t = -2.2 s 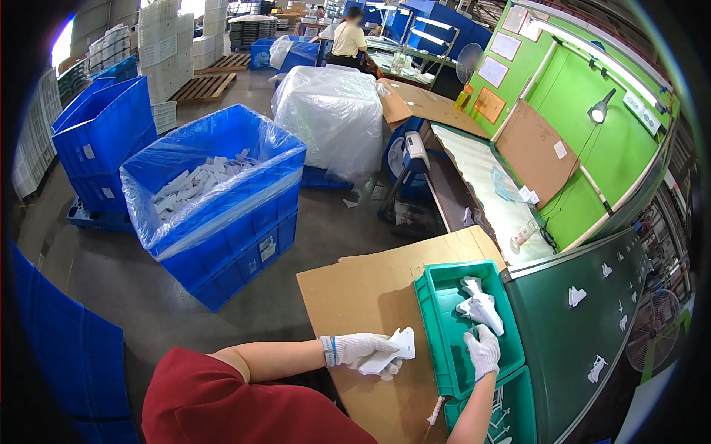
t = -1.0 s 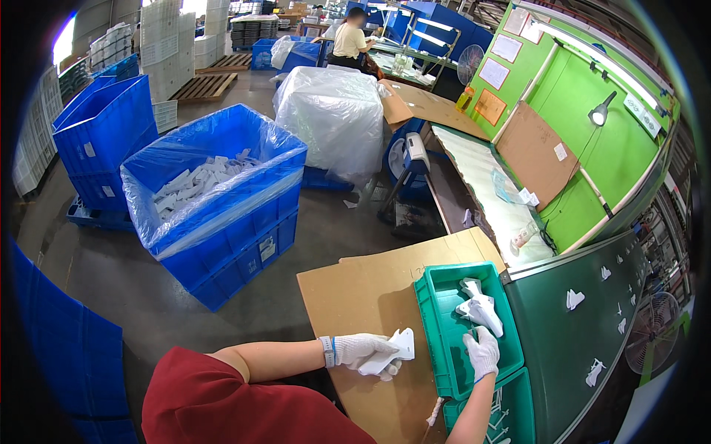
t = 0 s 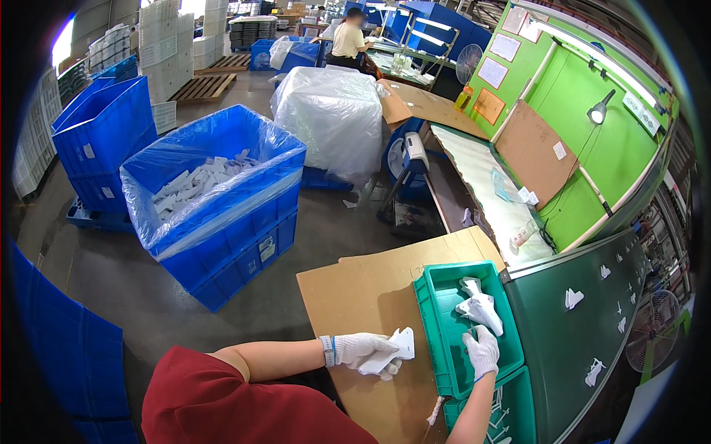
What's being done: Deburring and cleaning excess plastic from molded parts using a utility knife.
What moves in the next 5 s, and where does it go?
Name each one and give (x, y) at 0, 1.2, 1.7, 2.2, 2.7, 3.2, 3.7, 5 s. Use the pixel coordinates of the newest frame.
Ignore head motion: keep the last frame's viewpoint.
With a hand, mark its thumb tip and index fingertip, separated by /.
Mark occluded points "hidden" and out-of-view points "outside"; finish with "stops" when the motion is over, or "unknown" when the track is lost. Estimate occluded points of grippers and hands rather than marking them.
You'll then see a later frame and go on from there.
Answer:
green-handled utility knife: (473, 333) (473, 333) (473, 333) (472, 335) (484, 321) (435, 362) (420, 369) (413, 365)
white molded plastic part: (389, 352) (389, 351) (389, 350) (388, 353) (386, 350) (396, 334) (381, 340) (398, 334)
left hand: (395, 349)/(404, 356) (394, 349)/(404, 356) (394, 349)/(404, 356) (394, 350)/(405, 357) (386, 347)/(396, 352) (382, 325)/(413, 313) (377, 324)/(390, 323) (397, 372)/(412, 312)
right hand: (465, 337)/(470, 336) (465, 337)/(470, 336) (465, 337)/(470, 336) (465, 337)/(470, 338) (474, 329)/(485, 311) (428, 366)/(443, 346) (411, 376)/(432, 358) (404, 376)/(425, 359)

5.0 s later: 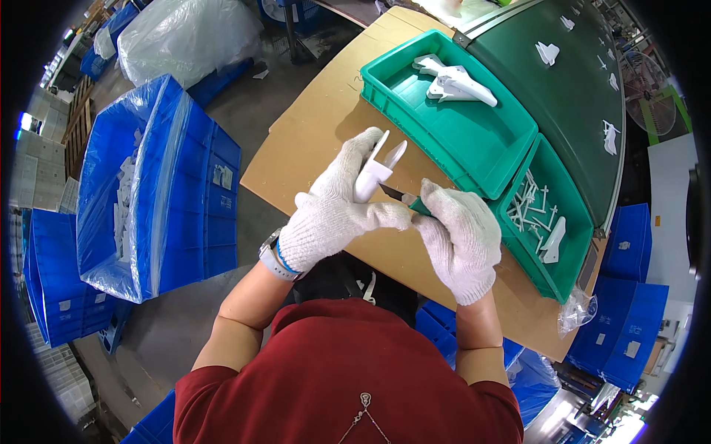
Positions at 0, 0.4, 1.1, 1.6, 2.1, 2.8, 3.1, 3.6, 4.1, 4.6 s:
green-handled utility knife: (416, 202) (406, 198) (397, 213) (415, 188) (404, 199) (423, 169) (453, 138) (469, 92) (451, 115) (436, 112)
white molded plastic part: (374, 171) (366, 165) (287, 180) (291, 185) (325, 148) (320, 153) (166, 162) hidden hidden hidden
white molded plastic part: (460, 88) (460, 88) (460, 88) (460, 88) (460, 88) (460, 88) (460, 88) (448, 89) (419, 98) (414, 100)
left hand: (404, 219)/(372, 134) (404, 205)/(362, 131) (269, 166)/(279, 159) (297, 179)/(310, 138) (305, 135)/(323, 126) (289, 136)/(319, 126) (149, 158)/(167, 150) (114, 190)/(120, 181) (389, 180)/(392, 157) (379, 188)/(385, 175)
right hand: (415, 220)/(426, 188) (405, 214)/(409, 184) (397, 230)/(402, 199) (409, 207)/(418, 181) (393, 217)/(413, 185) (407, 189)/(425, 165) (449, 150)/(454, 129) (473, 104)/(476, 92) (436, 127)/(450, 118) (431, 128)/(436, 117)

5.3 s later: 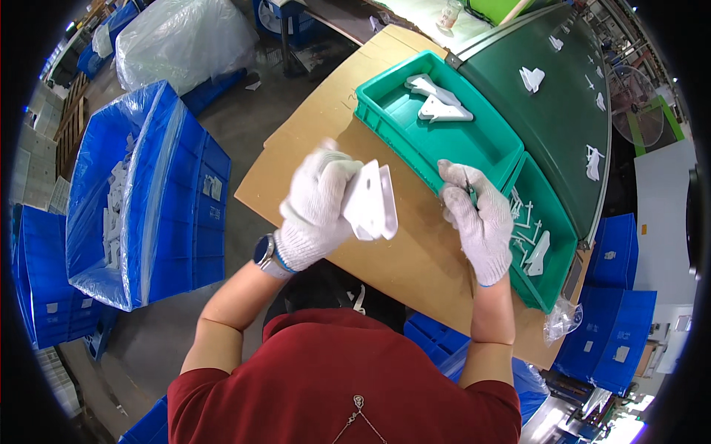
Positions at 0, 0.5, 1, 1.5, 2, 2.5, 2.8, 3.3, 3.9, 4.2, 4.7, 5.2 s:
green-handled utility knife: (464, 191) (422, 220) (445, 202) (394, 209) (386, 203) (400, 215) (377, 229) (378, 218) (400, 212) (392, 215) (455, 165) (451, 135)
white molded plastic part: (366, 200) (349, 225) (361, 198) (353, 184) (345, 177) (274, 196) (275, 201) (274, 200) (314, 167) (318, 172) (192, 152) hidden
left hand: (365, 199)/(368, 172) (328, 208)/(339, 197) (353, 207)/(355, 161) (391, 219)/(355, 143) (383, 204)/(344, 138) (274, 188)/(282, 169) (250, 185)/(264, 185) (247, 174)/(261, 176) (292, 151)/(320, 142) (294, 154)/(322, 148) (177, 145)/(196, 137) (252, 87)/(267, 78)
right hand: (441, 195)/(442, 178) (413, 235)/(423, 204) (434, 213)/(441, 183) (393, 225)/(396, 192) (386, 218)/(387, 185) (395, 229)/(401, 195) (378, 246)/(376, 215) (382, 231)/(382, 202) (390, 227)/(404, 194) (383, 230)/(395, 198) (454, 177)/(458, 154) (428, 135)/(429, 116)

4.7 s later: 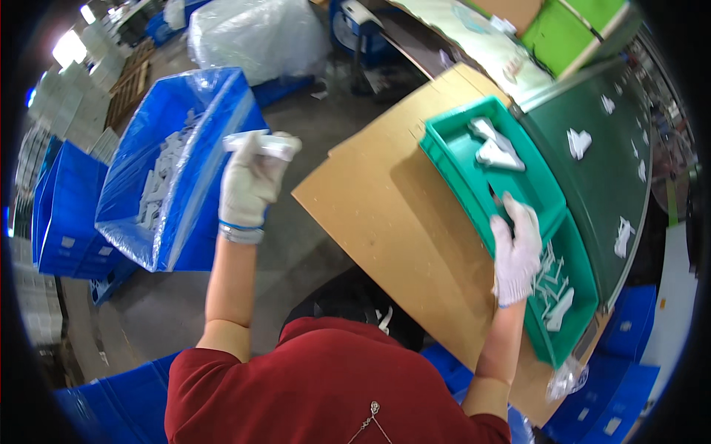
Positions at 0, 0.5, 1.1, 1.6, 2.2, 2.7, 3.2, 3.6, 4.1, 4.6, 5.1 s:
green-handled utility knife: (502, 211) (503, 182) hidden hidden hidden hidden hidden hidden hidden hidden hidden
left hand: (246, 135)/(266, 132) (333, 99)/(348, 94) (494, 220)/(506, 219) outside/(572, 424) outside/(579, 425) outside/(584, 412) outside/(585, 403) outside/(543, 395) outside/(499, 396) outside/(499, 390) outside/(497, 394)
right hand: (499, 222)/(506, 201) (483, 179)/(486, 161) (511, 162)/(517, 165) (528, 163)/(522, 163) (534, 162)/(523, 161) (531, 166)/(526, 164) (533, 163)/(524, 161) (528, 165)/(524, 162) stops

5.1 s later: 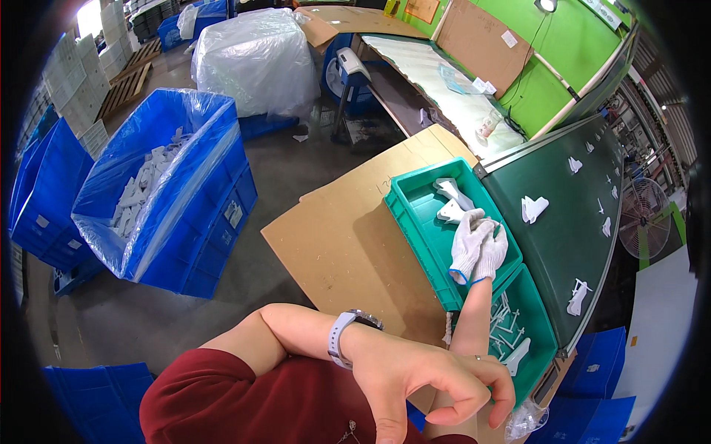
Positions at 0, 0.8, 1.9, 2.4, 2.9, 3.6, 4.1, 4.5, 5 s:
green-handled utility knife: hidden hidden hidden hidden hidden hidden hidden (411, 267) (382, 313)
white knit glove with blue cuff: (468, 245) (467, 245) (470, 246) (469, 246) (469, 245) (469, 242) (456, 239) (352, 272) (359, 285)
left hand: outside/(421, 420) outside outside outside outside (420, 404)/(424, 397) (341, 299)/(342, 300) (346, 302)/(346, 265) (337, 264)/(347, 259)
right hand: (487, 226)/(484, 222) (486, 225)/(485, 223) (487, 224)/(485, 223) (487, 224)/(485, 223) (487, 223)/(485, 222) (485, 223)/(484, 222) (472, 220)/(476, 214) (395, 254)/(396, 239) (361, 317)/(377, 291)

